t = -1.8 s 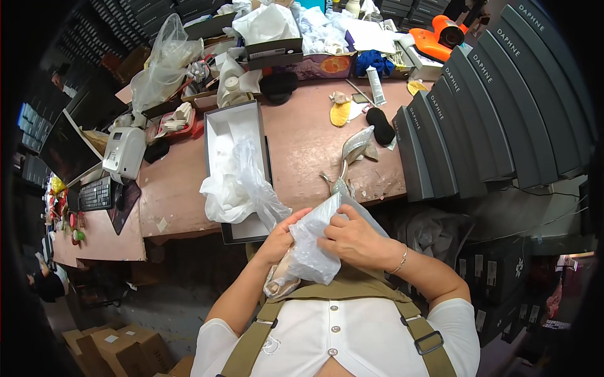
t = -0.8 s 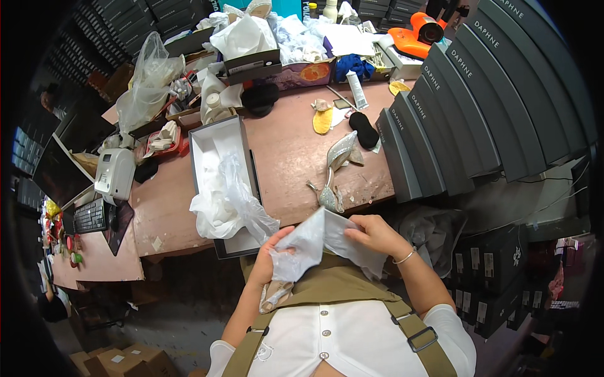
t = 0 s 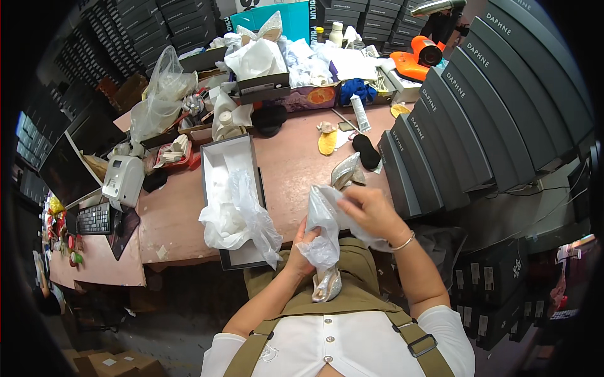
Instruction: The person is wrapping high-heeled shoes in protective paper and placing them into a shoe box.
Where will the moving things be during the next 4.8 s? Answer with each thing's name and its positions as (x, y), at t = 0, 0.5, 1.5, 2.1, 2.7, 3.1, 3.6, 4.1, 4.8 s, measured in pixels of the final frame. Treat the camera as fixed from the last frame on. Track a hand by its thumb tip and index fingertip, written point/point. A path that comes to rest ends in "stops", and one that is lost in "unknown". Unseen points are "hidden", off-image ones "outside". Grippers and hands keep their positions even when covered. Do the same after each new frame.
silver high-heeled shoe: (325, 258) (325, 257) (320, 259) (321, 251) (324, 257) (326, 261) (327, 258) (324, 259) (312, 259)
translucent white wrapping paper: (328, 219) (336, 213) (315, 228) (315, 212) (325, 221) (324, 228) (338, 221) (339, 217) (328, 215)
left hand: (318, 229)/(314, 214) (322, 236)/(311, 213) (314, 238)/(303, 213) (315, 235)/(302, 207) (314, 226)/(319, 215) (317, 252)/(316, 216) (323, 236)/(317, 210) (327, 237)/(323, 209) (313, 234)/(308, 206)
right hand: (341, 203)/(349, 202) (359, 185)/(363, 188) (323, 261)/(318, 253) (329, 231)/(326, 206) (330, 240)/(327, 229) (337, 244)/(338, 240) (347, 241)/(355, 218) (361, 216)/(371, 172) (340, 237)/(321, 227)

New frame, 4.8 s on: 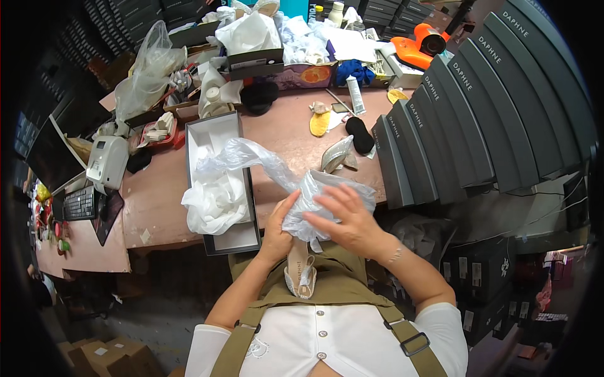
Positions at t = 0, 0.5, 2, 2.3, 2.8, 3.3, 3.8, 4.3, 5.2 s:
translucent white wrapping paper: (319, 202) (321, 203) (318, 199) (292, 205) (293, 214) (288, 211) (292, 200) (294, 202) (297, 197)
left hand: (303, 221)/(299, 192) (294, 225)/(286, 198) (293, 217)/(285, 193) (287, 216)/(278, 197) (289, 222)/(277, 194) (284, 224)/(275, 197) (287, 223)/(270, 193) (290, 222)/(288, 196) (294, 212)/(280, 187)
right hand: (331, 226)/(312, 215) (368, 298)/(360, 292) (339, 191)/(341, 176) (296, 203)/(300, 200) (310, 246)/(301, 225) (304, 236)/(297, 226) (299, 213)/(301, 195) (309, 227)/(310, 200) (310, 218)/(308, 194)

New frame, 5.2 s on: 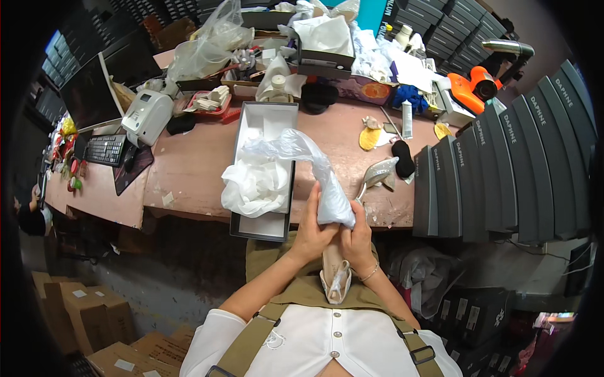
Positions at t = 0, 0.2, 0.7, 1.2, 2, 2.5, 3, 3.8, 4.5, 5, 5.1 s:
silver high-heeled shoe: (333, 247) (323, 244) (262, 157) stops
translucent white wrapping paper: (335, 202) (320, 202) (260, 137) stops
translucent white wrapping paper: (296, 147) (296, 147) (303, 147) (305, 199) (336, 190) (352, 238) (366, 236) (400, 194) (387, 197) (372, 220) (374, 215)
left hand: (331, 214)/(325, 188) (322, 210)/(311, 187) (268, 185)/(265, 161) (271, 169)/(273, 161) (263, 155)/(256, 146) (314, 221)/(315, 214) (322, 223)/(315, 212) (351, 213)/(352, 198) (374, 196)/(382, 189) (345, 198)/(350, 196) (333, 175)/(334, 171)
right hand: (344, 224)/(349, 201) (330, 225)/(334, 200) (318, 167)/(322, 155) (352, 235)/(356, 235) (351, 215)/(353, 206) (380, 247)/(383, 243) (426, 256)/(434, 245) (408, 221)/(409, 218) (397, 198)/(405, 189) (391, 231)/(393, 222) (402, 233)/(404, 231)

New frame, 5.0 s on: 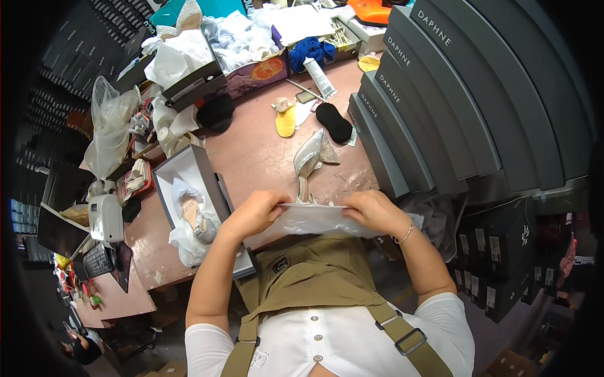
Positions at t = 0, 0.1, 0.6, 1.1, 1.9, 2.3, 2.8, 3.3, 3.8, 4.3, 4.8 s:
silver high-heeled shoe: (305, 170) (305, 170) (277, 193) (291, 310) (303, 291) (302, 292) (315, 274) (288, 299) (284, 296) (285, 285) (275, 284)
translucent white wrapping paper: (316, 219) (318, 211) (363, 154) (256, 241) (296, 248) (291, 250) (270, 252) (313, 269) (311, 268) (308, 243) (302, 240)
left hand: (279, 208)/(286, 202) (260, 189)/(260, 183) (282, 200)/(283, 182) (262, 270)/(292, 250) (310, 274)/(312, 254) (298, 278)/(302, 259) (295, 259)/(298, 240) (295, 268)/(297, 245) (295, 264)/(297, 242) (287, 255)/(287, 234) (285, 255)/(281, 231)
right hand: (347, 216)/(345, 204) (363, 210)/(365, 206) (384, 174)/(380, 158) (290, 271)/(276, 265) (344, 248)/(335, 240) (348, 248)/(335, 242) (303, 268)/(301, 251) (337, 260)/(325, 231) (333, 246)/(327, 227) (312, 271)/(314, 269) (296, 284)/(296, 278)

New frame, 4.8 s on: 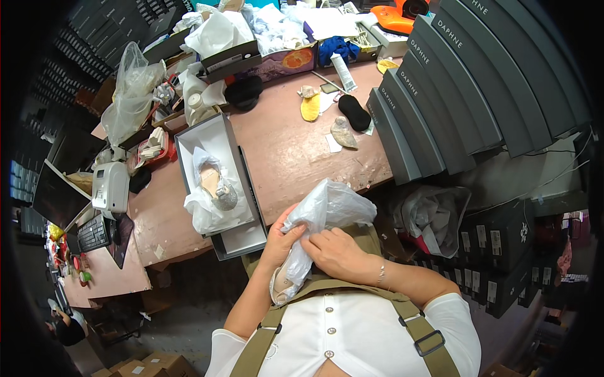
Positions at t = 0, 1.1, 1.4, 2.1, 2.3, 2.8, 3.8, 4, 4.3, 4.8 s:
silver high-heeled shoe: (294, 254) (311, 238) (315, 240) (304, 241) (309, 247) (314, 244) (308, 245) (304, 244) (305, 242) (324, 234)
translucent white wrapping paper: (323, 212) (298, 200) (304, 212) (328, 205) (327, 221) (330, 218) (329, 221) (327, 214) (331, 210) (318, 215)
left hand: (305, 227)/(300, 205) (283, 211)/(289, 194) (298, 211)/(288, 189) (316, 206)/(314, 186) (323, 224)/(316, 195) (329, 230)/(316, 194) (318, 227)/(315, 207) (313, 228)/(313, 209) (316, 226)/(312, 202) (310, 206)/(300, 190)
right hand: (315, 255)/(316, 249) (303, 240)/(298, 220) (321, 252)/(310, 220) (365, 181)/(365, 151) (340, 186)/(341, 182) (337, 178)/(341, 177) (350, 204)/(352, 203) (353, 189)/(354, 186) (360, 183)/(360, 182) (299, 199)/(298, 194)

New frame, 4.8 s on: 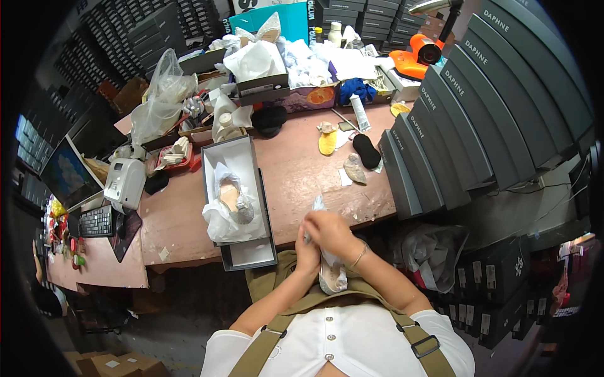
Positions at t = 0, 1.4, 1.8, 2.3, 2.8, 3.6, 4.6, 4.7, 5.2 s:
silver high-heeled shoe: (328, 259) (321, 258) (322, 255) (300, 274) (306, 247) (326, 255) (329, 258) stops
translucent white wrapping paper: (326, 240) (311, 225) (311, 216) (318, 242) (303, 212) (313, 215) (318, 220) stops
left hand: (318, 231)/(310, 217) (308, 237)/(303, 215) (312, 233)/(300, 206) (312, 246)/(318, 223) (301, 228)/(294, 207) (315, 233)/(301, 206) (311, 243)/(304, 210) (312, 243)/(307, 209) (313, 237)/(306, 204)
right hand: (311, 222)/(310, 218) (323, 251)/(323, 243) (321, 229)/(321, 207) (331, 221)/(326, 211) (320, 234)/(325, 202) (329, 230)/(325, 207) (336, 232)/(330, 215) (333, 231)/(329, 211) (334, 228)/(329, 209)

